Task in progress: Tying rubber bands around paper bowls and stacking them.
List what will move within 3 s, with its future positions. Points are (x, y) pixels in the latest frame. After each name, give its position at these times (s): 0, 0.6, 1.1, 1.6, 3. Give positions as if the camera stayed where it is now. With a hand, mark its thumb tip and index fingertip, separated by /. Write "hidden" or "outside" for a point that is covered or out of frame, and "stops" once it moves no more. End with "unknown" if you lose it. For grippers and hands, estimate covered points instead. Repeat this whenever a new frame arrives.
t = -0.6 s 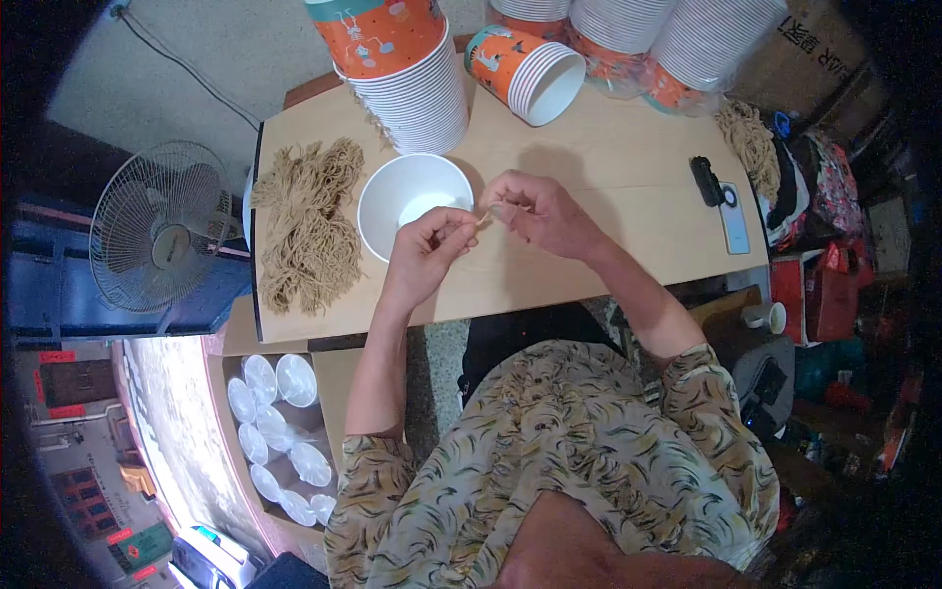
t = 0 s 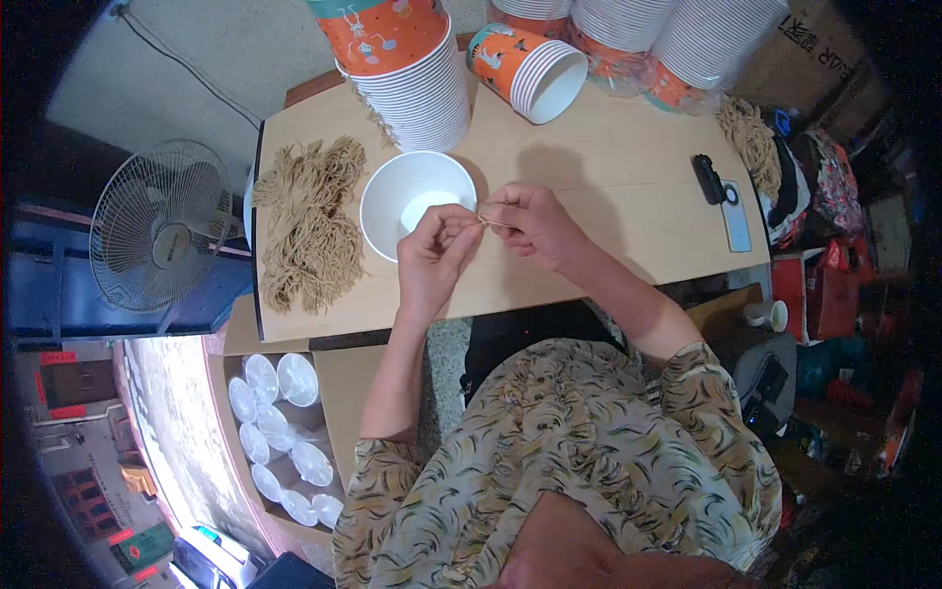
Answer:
right hand: (486, 210)/(486, 217) (493, 205)/(490, 205) (482, 235)/(483, 218) (491, 230)/(491, 221) (499, 226)/(499, 228)

